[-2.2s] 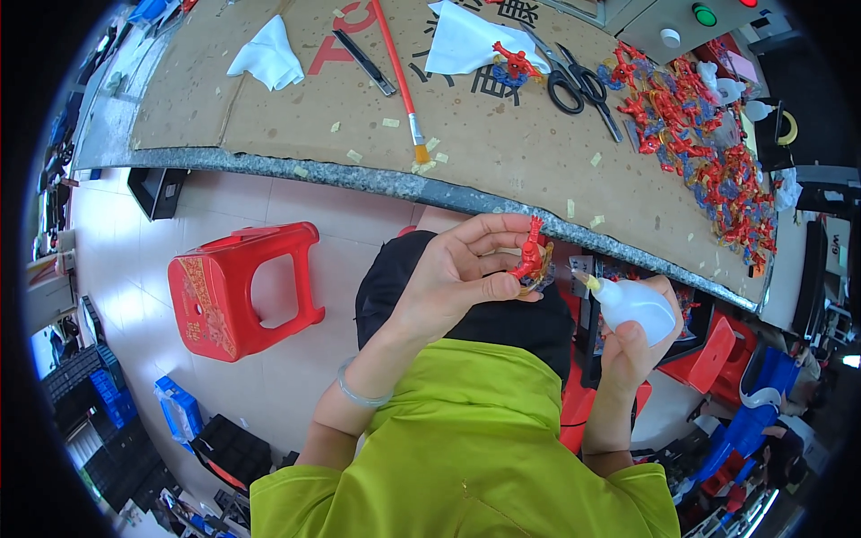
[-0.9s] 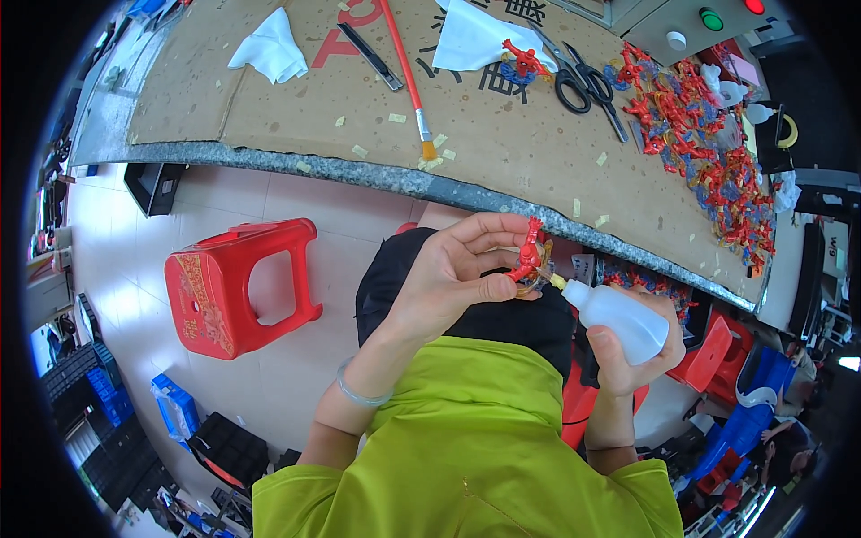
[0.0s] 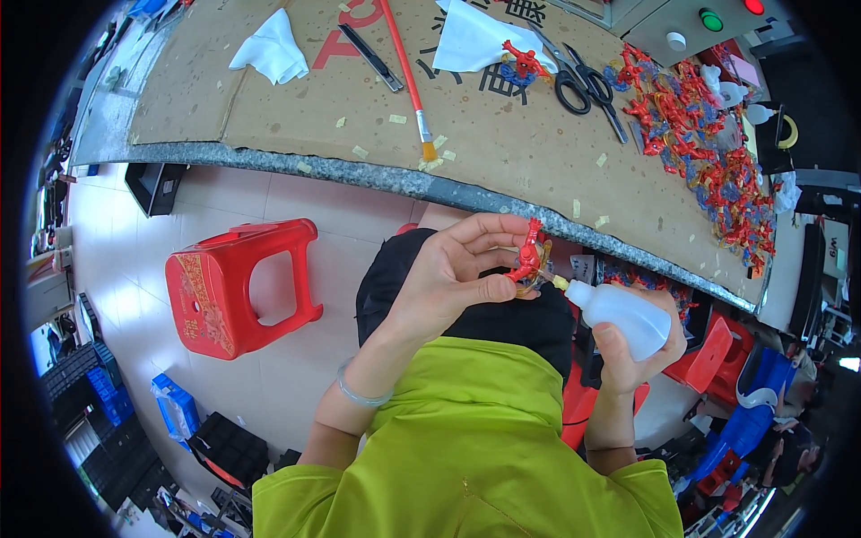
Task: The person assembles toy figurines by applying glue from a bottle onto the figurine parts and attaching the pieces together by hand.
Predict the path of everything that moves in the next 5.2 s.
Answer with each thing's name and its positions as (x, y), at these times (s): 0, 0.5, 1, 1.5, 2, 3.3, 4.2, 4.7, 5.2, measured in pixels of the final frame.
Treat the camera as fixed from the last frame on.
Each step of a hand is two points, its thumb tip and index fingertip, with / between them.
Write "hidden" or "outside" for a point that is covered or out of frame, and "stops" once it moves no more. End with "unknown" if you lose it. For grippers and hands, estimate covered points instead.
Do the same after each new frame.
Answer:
red toy figurine with blue and amber base: (531, 258) (527, 253) (524, 250) (522, 243) (534, 227) (375, 203) (402, 218) (463, 242) (479, 251)
white glue bottle with yellow nozzle: (624, 320) (626, 316) (625, 312) (666, 203) stops
small white cloth: (272, 50) (272, 50) (272, 50) (272, 50) (272, 50) (412, 185) (313, 66) stops
left hand: (520, 288)/(523, 221) (527, 293)/(520, 220) (523, 286)/(513, 219) (511, 281)/(508, 195) (540, 259)/(507, 184) (404, 229)/(354, 156) (434, 232)/(392, 196) (460, 247)/(456, 219) (462, 243)/(468, 235)
right hand: (594, 327)/(623, 287) (596, 324)/(627, 283) (605, 319)/(627, 281) (648, 202)/(664, 179) (594, 260)/(622, 252) (382, 203)/(392, 184) (418, 245)/(434, 211) (485, 259)/(492, 234) (492, 270)/(508, 245)

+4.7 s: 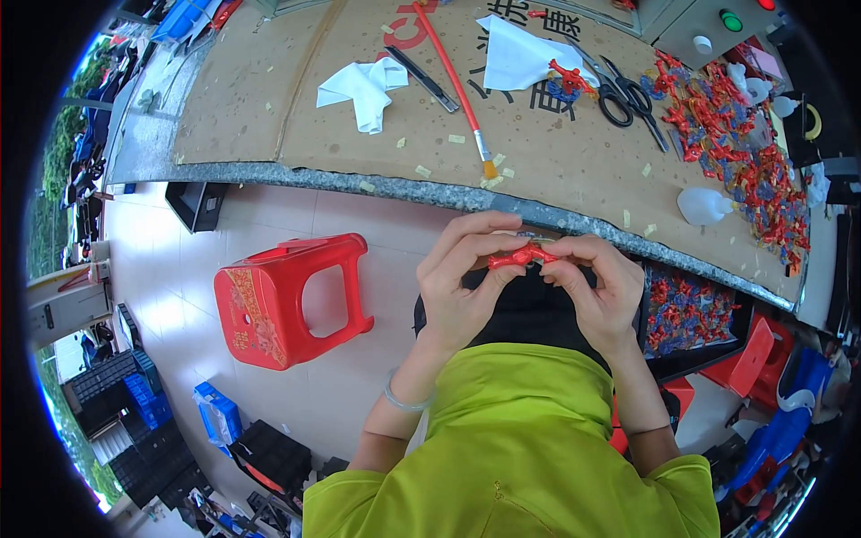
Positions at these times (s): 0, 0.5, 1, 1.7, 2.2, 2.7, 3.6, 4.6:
red toy figurine with blue and amber base: (525, 254) (540, 263) (555, 249) (564, 194) (569, 191) (566, 182) (594, 192) (596, 196)
left hand: (522, 259)/(518, 233) (524, 255)/(530, 248) (541, 238)/(554, 230) (550, 186)/(548, 180) (544, 183)/(556, 180) (552, 177)/(555, 171) (581, 181)/(588, 182) (586, 186)/(595, 183)
right hand: (545, 270)/(551, 246) (553, 280)/(568, 257) (566, 268)/(583, 244) (589, 210)/(606, 199) (597, 207)/(613, 193) (592, 203)/(605, 188) (607, 206)/(619, 191) (602, 210)/(614, 193)

